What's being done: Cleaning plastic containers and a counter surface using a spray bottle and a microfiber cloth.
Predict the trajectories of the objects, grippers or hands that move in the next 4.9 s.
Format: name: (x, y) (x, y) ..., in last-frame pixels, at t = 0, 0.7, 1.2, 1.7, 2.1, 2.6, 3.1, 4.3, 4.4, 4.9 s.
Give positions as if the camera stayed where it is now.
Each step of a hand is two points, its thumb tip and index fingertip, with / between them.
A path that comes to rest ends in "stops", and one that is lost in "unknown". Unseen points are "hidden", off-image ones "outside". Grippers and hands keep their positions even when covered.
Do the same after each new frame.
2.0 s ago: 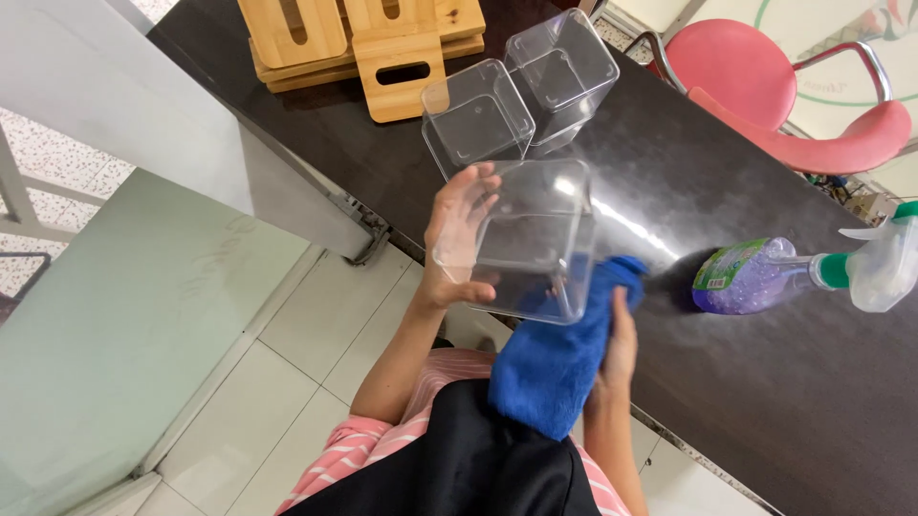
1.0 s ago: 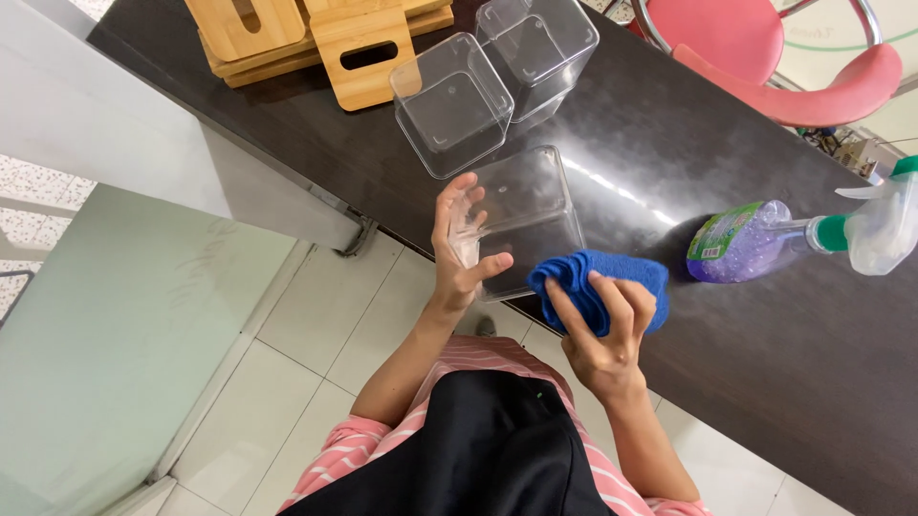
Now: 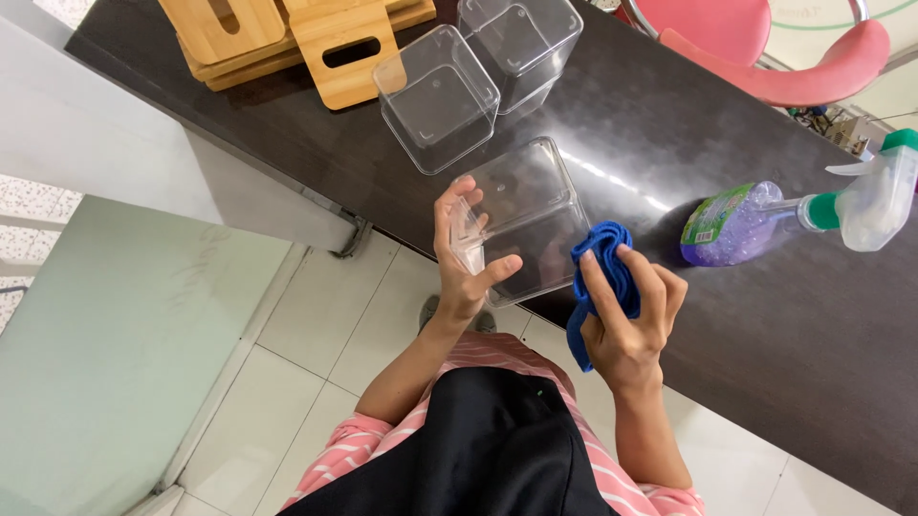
clear square plastic container: (524, 224) (531, 232) (518, 212) (518, 210) (536, 213) (530, 214) (530, 216) (506, 206) (519, 214) (504, 227)
blue microfiber cloth: (602, 284) (611, 281) (560, 284) (558, 315) (533, 341) (542, 344) (545, 329) (581, 244) (614, 243) (625, 222)
left hand: (524, 263)/(473, 187) (524, 270)/(475, 201) (518, 233)/(456, 187) (500, 238)/(446, 198) (517, 257)/(459, 197) (543, 289)/(450, 218) (534, 285)/(453, 220) (528, 279)/(452, 210) (528, 294)/(455, 216) (423, 233)/(480, 174)
right hand: (607, 280)/(579, 257) (636, 241)/(638, 214) (556, 302)/(534, 276) (606, 263)/(602, 244) (550, 292)/(544, 276) (579, 271)/(565, 274) (619, 266)/(569, 259) (600, 259)/(586, 229) (644, 238)/(641, 211) (606, 239)/(657, 191)

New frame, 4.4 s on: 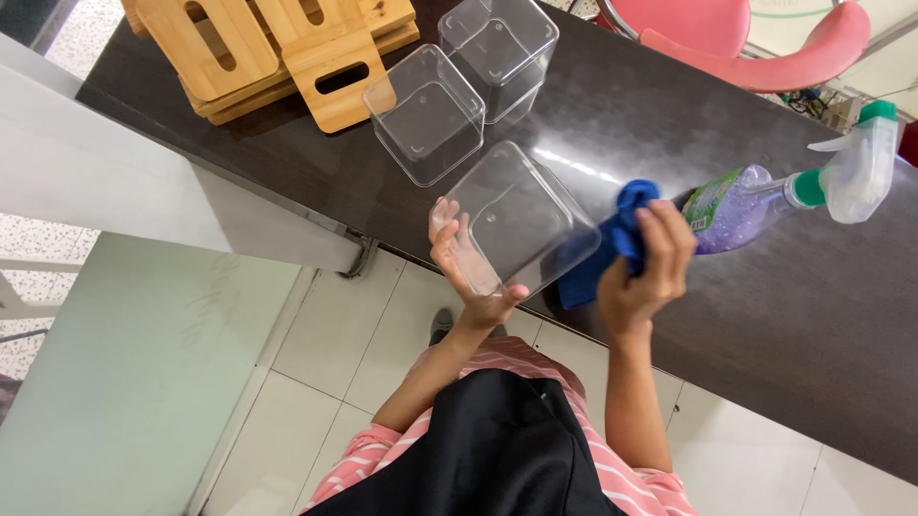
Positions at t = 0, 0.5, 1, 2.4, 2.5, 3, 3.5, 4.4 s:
clear square plastic container: (516, 221) (503, 235) (496, 266) (501, 222) (493, 223) (467, 238) (479, 242) (527, 243)
blue microfiber cloth: (610, 244) (620, 222) (593, 224) (593, 224) (593, 224) (593, 224) (581, 221) (523, 198)
spray bottle of purple cleaner: (766, 199) (766, 199) (761, 191) (753, 283) (770, 268) (798, 256) stops
left hand: (531, 299)/(454, 227) (424, 246)/(476, 185) (417, 264)/(485, 195) (513, 281)/(437, 184) (507, 284)/(429, 189) (484, 291)/(406, 208) (503, 299)/(421, 211) (544, 295)/(488, 201)
right hand: (641, 235)/(636, 210) (604, 239)/(651, 188) (774, 179)/(874, 152) (776, 251)/(805, 219) (806, 224)/(877, 211) (751, 318)/(752, 312) (588, 247)/(635, 227) (596, 268)/(558, 209)

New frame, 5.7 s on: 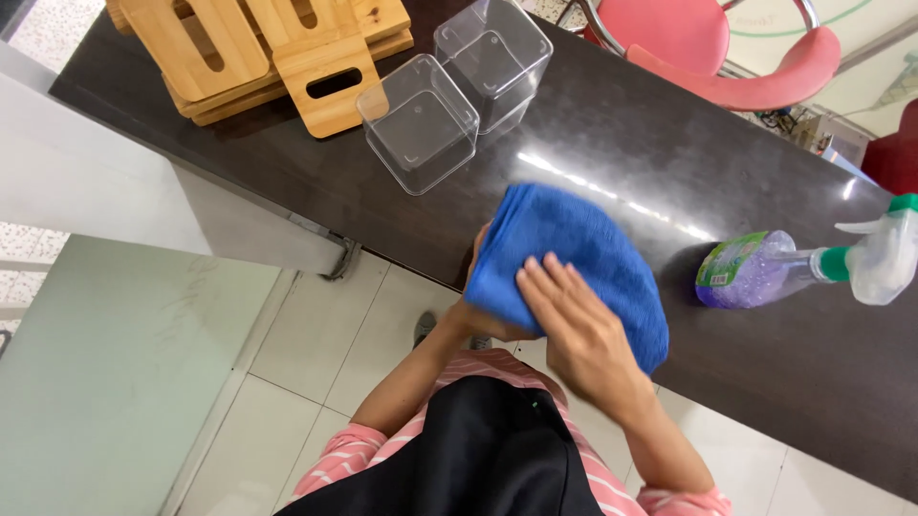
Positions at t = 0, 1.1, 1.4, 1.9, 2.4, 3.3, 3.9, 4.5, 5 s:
clear square plastic container: (528, 280) (526, 285) (518, 263) (529, 289) (518, 260) (540, 279) (516, 255) (514, 260) (499, 236)
blue microfiber cloth: (569, 269) (582, 266) (576, 290) (576, 258) (570, 264) (590, 247) (589, 272) (594, 289) (551, 313)
left hand: (557, 329)/(527, 238) (541, 330)/(501, 228) (525, 317)/(488, 213) (537, 348)/(529, 275) (534, 324)/(478, 212) (541, 347)/(499, 225) (517, 329)/(458, 201) (524, 341)/(449, 210) (533, 297)/(412, 229)
right hand: (565, 310)/(514, 275) (576, 317)/(524, 280) (595, 358)/(560, 312) (559, 280)/(511, 251) (616, 318)/(567, 281) (647, 282)/(599, 247) (615, 304)/(583, 275) (609, 313)/(611, 307) (548, 307)/(555, 308)

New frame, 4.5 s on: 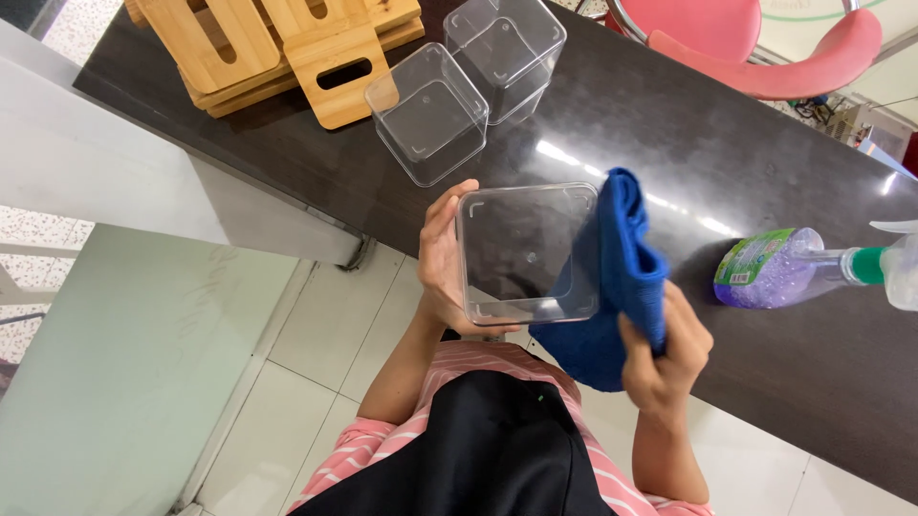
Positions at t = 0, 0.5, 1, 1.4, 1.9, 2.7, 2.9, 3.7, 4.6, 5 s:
clear square plastic container: (528, 254) (513, 228) (518, 244) (513, 246) (517, 214) (530, 214) (516, 212) (507, 218) (509, 208) (512, 216)
blue microfiber cloth: (610, 284) (564, 308) (608, 251) (608, 251) (608, 251) (608, 251) (608, 251) (597, 256) (575, 274) (561, 282)
spray bottle of purple cleaner: (812, 267) (812, 267) (812, 267) (813, 255) (663, 307) (753, 269) (793, 244) stops
left hand: (536, 335)/(463, 201) (546, 291)/(425, 221) (472, 289)/(423, 217) (524, 308)/(429, 221) (528, 273)/(452, 189) (537, 276)/(463, 185) (525, 274)/(447, 186) (528, 287)/(438, 192) (541, 269)/(441, 186) (539, 275)/(433, 203)
right hand: (623, 309)/(625, 303) (561, 301)/(568, 303) (674, 264)/(673, 264) (814, 244)/(904, 240) (638, 310)/(631, 272) (749, 254)/(771, 219) (805, 218)/(829, 213) (636, 210)/(654, 208) (583, 266)/(571, 253) (610, 252)/(602, 246)

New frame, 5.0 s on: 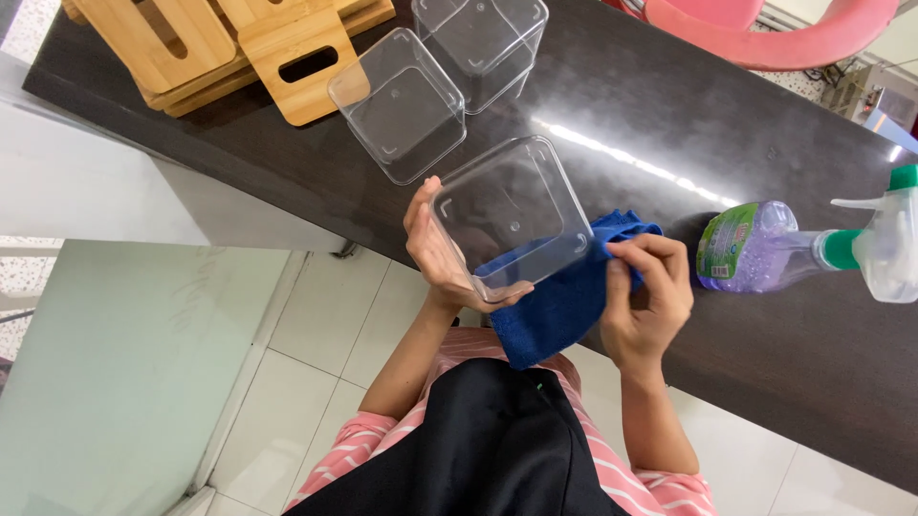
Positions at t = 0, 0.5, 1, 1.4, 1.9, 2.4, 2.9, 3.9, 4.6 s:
clear square plastic container: (511, 218) (514, 229) (520, 239) (519, 246) (518, 242) (516, 239) (526, 239) (535, 239) (534, 241)
blue microfiber cloth: (562, 290) (563, 290) (567, 297) (570, 299) (565, 294) (563, 290) (568, 295) (581, 290) (576, 287)
left hand: (540, 278)/(427, 206) (548, 284)/(446, 241) (510, 291)/(442, 255) (537, 302)/(445, 279) (499, 303)/(458, 288) (477, 308)/(460, 282) (462, 294)/(455, 273) (566, 303)/(472, 261) (568, 318)/(471, 245)
right hand: (614, 254)/(606, 248) (612, 245)/(593, 239) (636, 266)/(629, 260) (601, 272)/(621, 262) (619, 256)/(613, 254) (619, 247)/(611, 247) (631, 256)/(624, 254) (620, 267)/(618, 265) (612, 268)/(609, 264)

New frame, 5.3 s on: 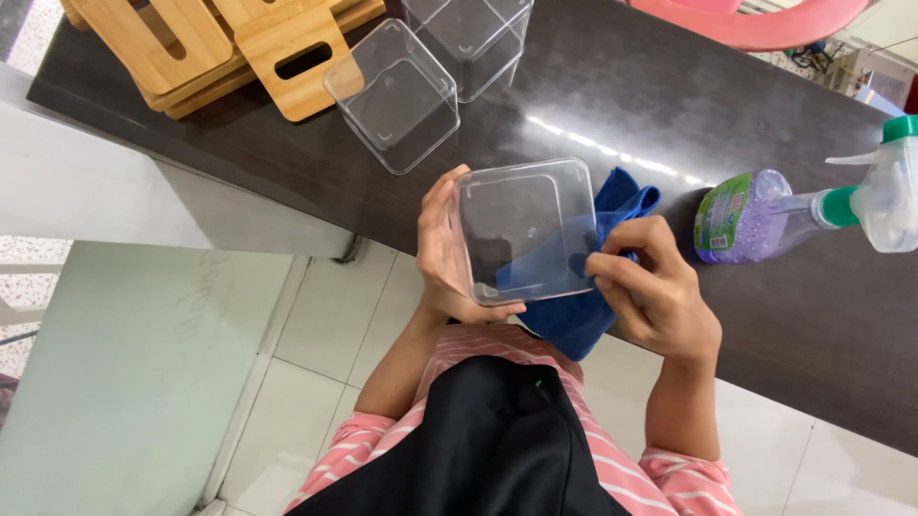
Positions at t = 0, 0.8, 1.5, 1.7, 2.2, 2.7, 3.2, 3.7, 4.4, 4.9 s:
left hand: (542, 316)/(454, 184) (546, 308)/(459, 190) (553, 312)/(452, 196) (561, 307)/(456, 204) (555, 312)/(454, 198) (551, 319)/(465, 199) (552, 326)/(461, 199) (567, 309)/(458, 214) (560, 313)/(453, 210) (548, 317)/(442, 201)
right hand: (605, 266)/(581, 268) (614, 248)/(599, 252) (614, 279)/(606, 283) (609, 270)/(600, 275) (613, 269)/(603, 277) (631, 259)/(616, 265) (628, 280)/(613, 280) (617, 265)/(602, 266) (622, 263)/(611, 266) (638, 269)/(620, 267)

